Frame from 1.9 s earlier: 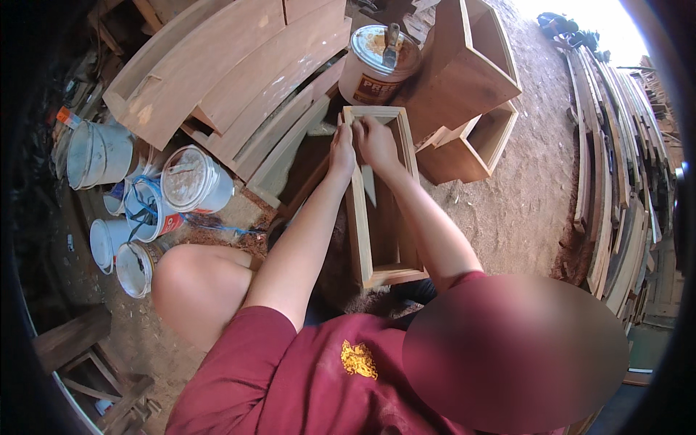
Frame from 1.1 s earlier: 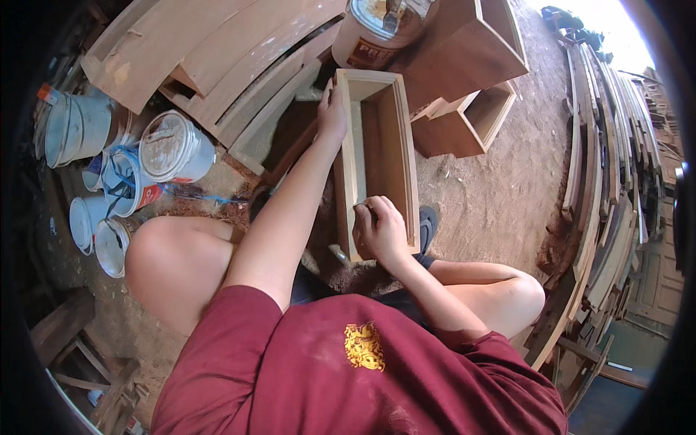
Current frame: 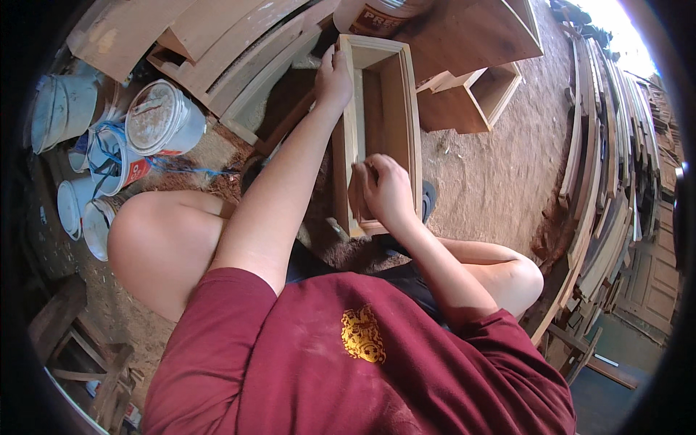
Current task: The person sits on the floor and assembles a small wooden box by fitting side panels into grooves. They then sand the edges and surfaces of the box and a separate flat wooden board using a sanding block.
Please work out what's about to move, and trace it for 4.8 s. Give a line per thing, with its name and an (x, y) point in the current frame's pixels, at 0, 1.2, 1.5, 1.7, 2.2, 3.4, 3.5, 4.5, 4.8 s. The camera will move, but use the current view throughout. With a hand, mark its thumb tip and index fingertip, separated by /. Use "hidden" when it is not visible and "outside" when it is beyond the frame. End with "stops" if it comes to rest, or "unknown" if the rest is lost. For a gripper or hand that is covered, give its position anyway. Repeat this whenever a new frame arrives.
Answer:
sanding block: (362, 174) (359, 92) (348, 49) (358, 74) (354, 49) (364, 211) (364, 212) (366, 217) (364, 210)
left hand: (340, 50)/(331, 44) (339, 53)/(332, 48) (335, 52)/(336, 45) (337, 54)/(337, 43) (340, 52)/(338, 43) (357, 58)/(322, 53) (356, 58)/(322, 53) (353, 55)/(335, 53) (345, 54)/(330, 50)
right hand: (361, 165)/(367, 166) (355, 85)/(361, 87) (352, 43)/(357, 47) (356, 67)/(360, 68) (355, 41)/(359, 43) (361, 205)/(368, 207) (362, 209)/(369, 211) (362, 215)/(365, 213) (363, 211)/(363, 207)

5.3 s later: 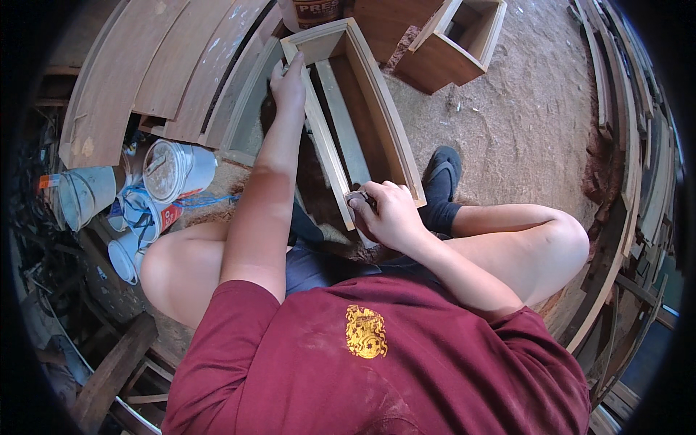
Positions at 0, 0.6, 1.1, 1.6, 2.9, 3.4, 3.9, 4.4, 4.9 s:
sanding block: (361, 200) (354, 190) (354, 188) (349, 177) (341, 150) (342, 163) (337, 148) (346, 155) (361, 168)
right hand: (354, 201)/(363, 201) (350, 192)/(357, 190) (347, 185)/(358, 185) (343, 175)/(355, 180) (338, 152)/(348, 154) (337, 158)/(348, 158) (333, 147)/(344, 148) (341, 156)/(351, 153) (353, 177)/(356, 168)

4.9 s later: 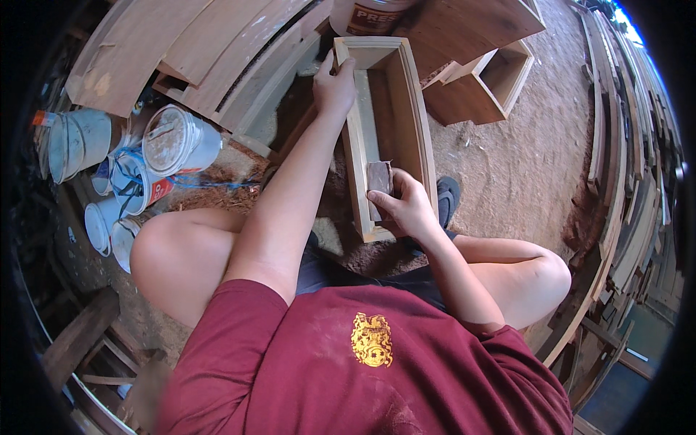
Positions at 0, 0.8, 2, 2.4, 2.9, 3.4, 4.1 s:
sanding block: (380, 183) (373, 178) (373, 176) (365, 106) (377, 197) (375, 176) (495, 189)
left hand: (351, 59)/(331, 50) (350, 60)/(330, 51) (350, 59)/(329, 50) (353, 59)/(332, 50) (352, 58)/(331, 50) (350, 58)/(330, 49) (401, 117)/(414, 123)
right hand: (371, 190)/(373, 182) (369, 187)/(376, 190) (368, 182)/(378, 188) (360, 117)/(370, 125) (372, 205)/(385, 210) (370, 190)/(383, 196) (495, 183)/(488, 181)

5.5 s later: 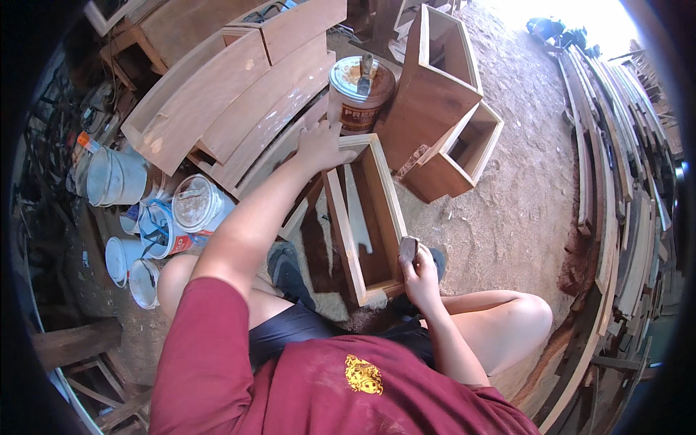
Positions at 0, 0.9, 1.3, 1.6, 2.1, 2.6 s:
long open wooden box: (364, 220) (376, 233) stops
sanding block: (409, 251) (401, 194) (390, 198) (389, 200) (377, 170) (374, 168)
left hand: (356, 148)/(342, 134) (356, 178)/(364, 161) (358, 175)/(372, 160) (356, 176)/(372, 161) (359, 178)/(368, 173) (360, 178)/(374, 163)
right hand: (406, 257)/(410, 246) (403, 201)/(412, 204) (389, 199)/(396, 198) (389, 202)/(392, 197) (374, 176)/(381, 175) (369, 171)/(376, 169)

